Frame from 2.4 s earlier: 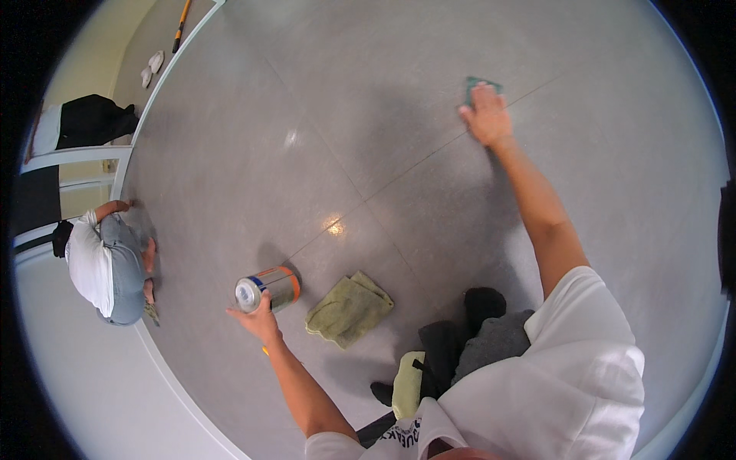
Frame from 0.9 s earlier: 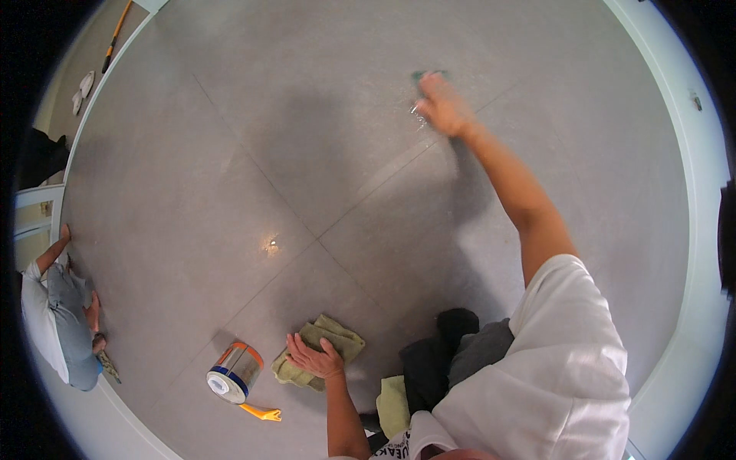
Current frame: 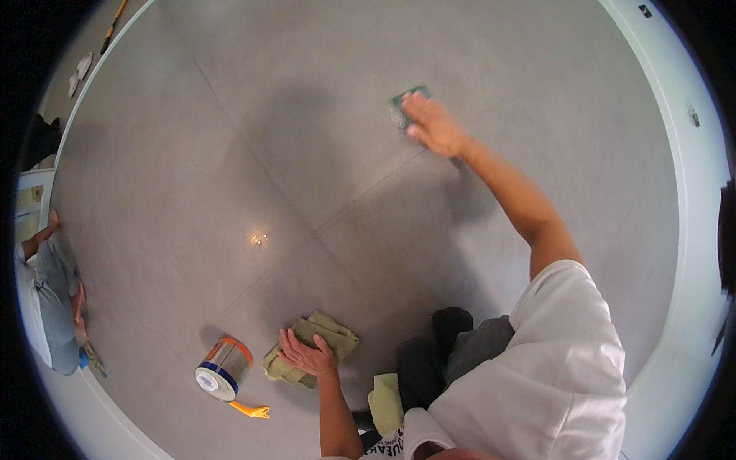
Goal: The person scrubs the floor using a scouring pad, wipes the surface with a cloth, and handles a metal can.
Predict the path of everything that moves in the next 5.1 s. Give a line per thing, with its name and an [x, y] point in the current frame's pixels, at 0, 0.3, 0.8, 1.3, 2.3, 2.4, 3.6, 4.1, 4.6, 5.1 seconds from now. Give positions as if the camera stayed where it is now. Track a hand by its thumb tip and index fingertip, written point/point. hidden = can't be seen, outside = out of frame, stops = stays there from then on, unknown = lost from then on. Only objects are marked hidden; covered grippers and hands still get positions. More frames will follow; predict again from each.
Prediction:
green scouring pad: [413, 105] [421, 99] [416, 110] [443, 91] [371, 118] [379, 106] [470, 70] [420, 92] [508, 106] [521, 103]
right hand: [408, 133]/[407, 105] [411, 123]/[412, 96] [418, 116]/[419, 92] [424, 108]/[434, 86] [366, 132]/[367, 104] [375, 129]/[374, 101] [446, 78]/[453, 66] [424, 98]/[427, 80] [487, 117]/[497, 101] [490, 94]/[504, 87]

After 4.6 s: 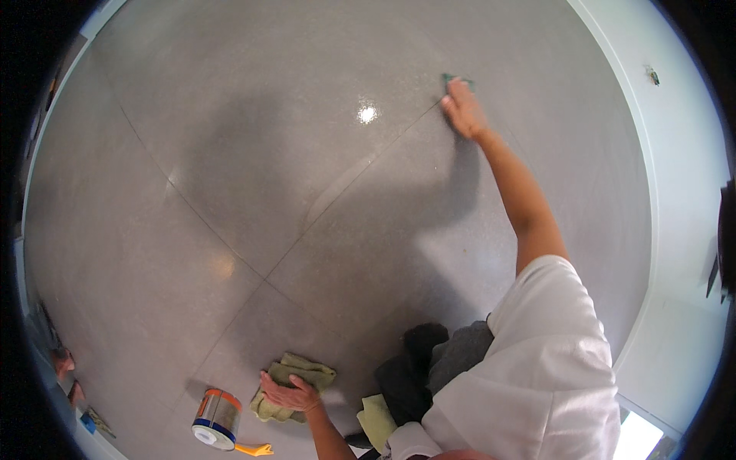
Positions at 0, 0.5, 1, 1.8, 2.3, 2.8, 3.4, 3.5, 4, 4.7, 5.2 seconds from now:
green scouring pad: [458, 87] [472, 82] [240, 253] [400, 137] [395, 139] [309, 167] [259, 140] [252, 156] [256, 146] [263, 133] [235, 182]
right hand: [434, 103]/[444, 83] [435, 77]/[451, 66] [263, 290]/[242, 253] [361, 168]/[378, 131] [354, 175]/[366, 136] [295, 215]/[291, 176] [255, 177]/[250, 140] [253, 187]/[245, 150] unknown

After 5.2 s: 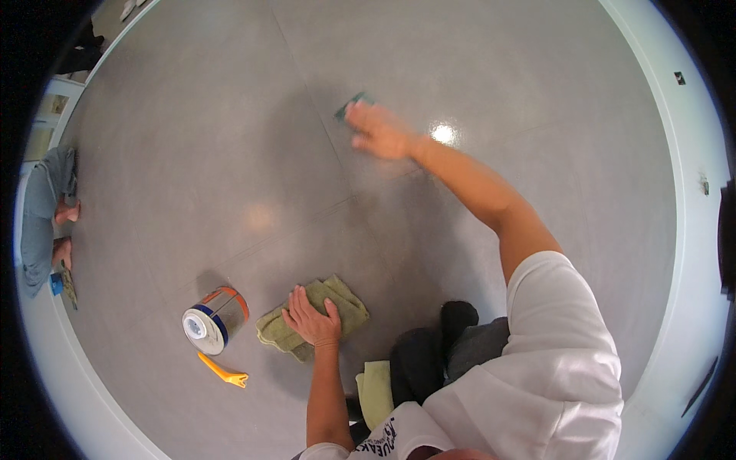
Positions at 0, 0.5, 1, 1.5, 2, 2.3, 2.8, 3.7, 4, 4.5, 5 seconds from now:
green scouring pad: [358, 110] [412, 85] [408, 100] [329, 131] [483, 139] [395, 158] [385, 131] [346, 172] [513, 150] [520, 144] [532, 136]
olive green cloth: [313, 316] [313, 316] [313, 316] [313, 316] [313, 316] [313, 316] [313, 316] [307, 307] [244, 259] [326, 113] [294, 83]
left hand: [326, 302]/[300, 290] [327, 298]/[301, 285] [325, 300]/[300, 289] [325, 298]/[301, 285] [322, 298]/[297, 286] [319, 298]/[294, 286] [317, 299]/[292, 288] [323, 288]/[302, 275] [216, 242]/[197, 253] [345, 100]/[317, 81] [290, 65]/[259, 63]
right hand: [355, 143]/[351, 115] [384, 102]/[396, 77] [386, 125]/[398, 98] [320, 164]/[322, 130] [452, 149]/[472, 129] [376, 190]/[379, 154] [369, 159]/[373, 126] [329, 205]/[319, 173] [491, 167]/[500, 143] [500, 172]/[509, 151] [489, 177]/[500, 155]

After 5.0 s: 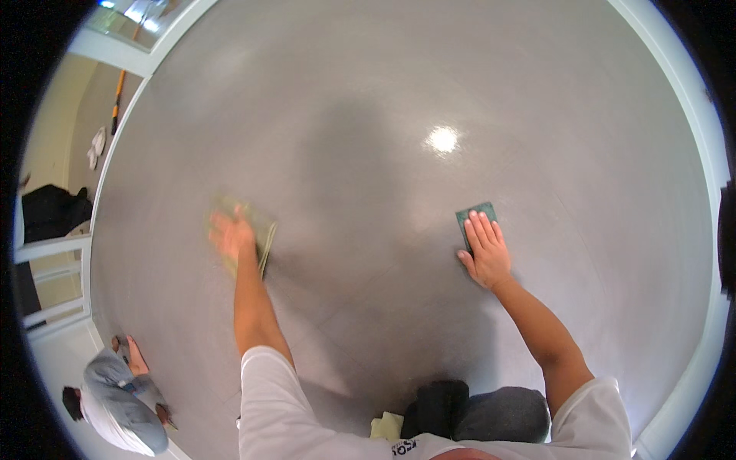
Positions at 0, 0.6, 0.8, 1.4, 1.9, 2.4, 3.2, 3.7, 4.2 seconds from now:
green scouring pad: [477, 224] [486, 222] [482, 222] [470, 233] [309, 359] [289, 363] [341, 434] stops
olive green cloth: [244, 235] [278, 217] [362, 155] [258, 331] [281, 367] [332, 455] stops
metal can with orange and blue bands: [260, 415] [260, 415] [260, 415] [260, 415] [260, 415] [260, 415] [261, 404] [328, 384] [408, 344]
left hand: [237, 207]/[214, 212] [274, 193]/[247, 184] [378, 139]/[370, 112] [254, 318]/[240, 307] [275, 347]/[266, 335] [339, 446]/[303, 442] [277, 409]/[238, 410] [336, 409]/[286, 371] [432, 358]/[408, 298]
right hand: [461, 251]/[469, 221] [455, 252]/[463, 221] [451, 248]/[458, 219] [465, 235]/[473, 208] [341, 348]/[326, 325] [306, 341]/[301, 317] [312, 395]/[291, 378] [335, 406]/[339, 369] [405, 364]/[418, 337]

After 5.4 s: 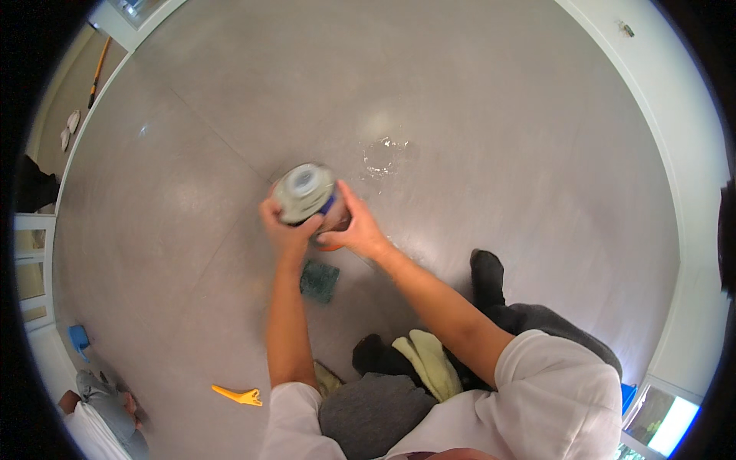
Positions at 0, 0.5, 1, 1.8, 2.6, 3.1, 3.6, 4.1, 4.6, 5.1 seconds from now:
green scouring pad: [319, 281] [356, 167] [357, 112] [283, 169] [304, 126] [309, 128] [306, 110] [302, 93] [303, 141] [302, 119]
metal can with orange and blue bands: [311, 204] [209, 306] [214, 308] stops
left hand: [319, 214]/[282, 196] [217, 310]/[201, 330] [223, 318]/[206, 338] [304, 352]/[251, 351] [318, 379]/[305, 407] unknown
right hand: [320, 235]/[338, 185] [363, 197]/[366, 168] [371, 151]/[365, 120] [287, 218]/[264, 191] [316, 159]/[296, 143] [316, 159]/[299, 145] unknown

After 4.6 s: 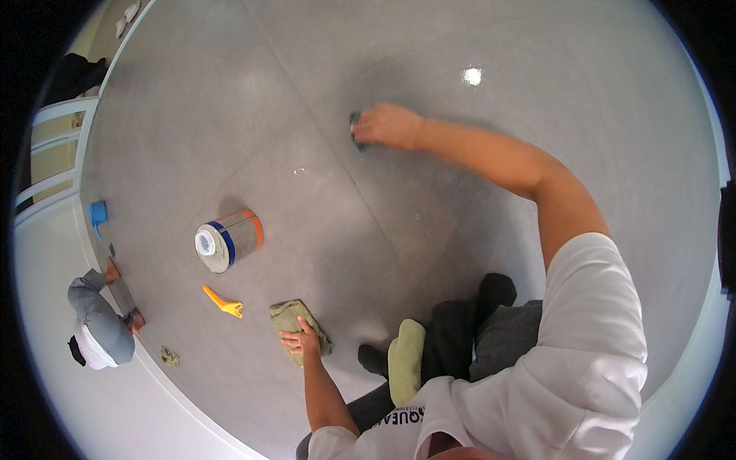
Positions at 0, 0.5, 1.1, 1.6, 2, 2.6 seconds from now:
green scouring pad: [362, 130] [371, 103] [376, 106] [366, 179] [364, 165] [358, 157]
right hand: [371, 124]/[365, 122] [379, 118]/[373, 116] [377, 117]/[370, 113] [371, 188]/[357, 187] [370, 181]/[362, 173] [361, 174]/[347, 160]

